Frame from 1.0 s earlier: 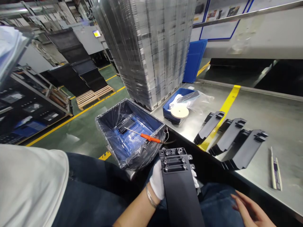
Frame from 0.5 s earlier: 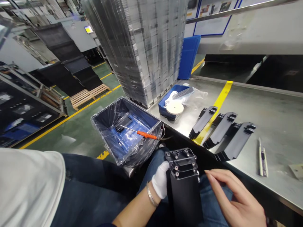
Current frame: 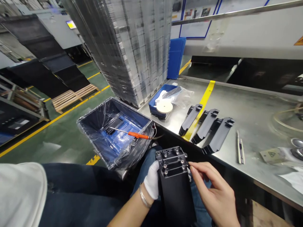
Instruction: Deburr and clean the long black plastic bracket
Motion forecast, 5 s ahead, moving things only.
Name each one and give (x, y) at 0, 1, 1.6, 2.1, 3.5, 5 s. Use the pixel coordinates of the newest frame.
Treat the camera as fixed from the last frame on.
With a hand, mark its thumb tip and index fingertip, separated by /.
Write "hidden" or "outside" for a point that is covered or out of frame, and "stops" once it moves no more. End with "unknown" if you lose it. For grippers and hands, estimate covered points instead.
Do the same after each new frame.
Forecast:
left hand: (169, 159)/(181, 163) (169, 162)/(179, 169) (168, 162)/(179, 166) (166, 163)/(177, 166) (167, 163)/(173, 175) (166, 157)/(184, 174)
right hand: (191, 169)/(187, 168) (190, 171)/(187, 175) (191, 172)/(188, 176) (193, 171)/(192, 176) (216, 167)/(219, 179) (196, 163)/(192, 167)

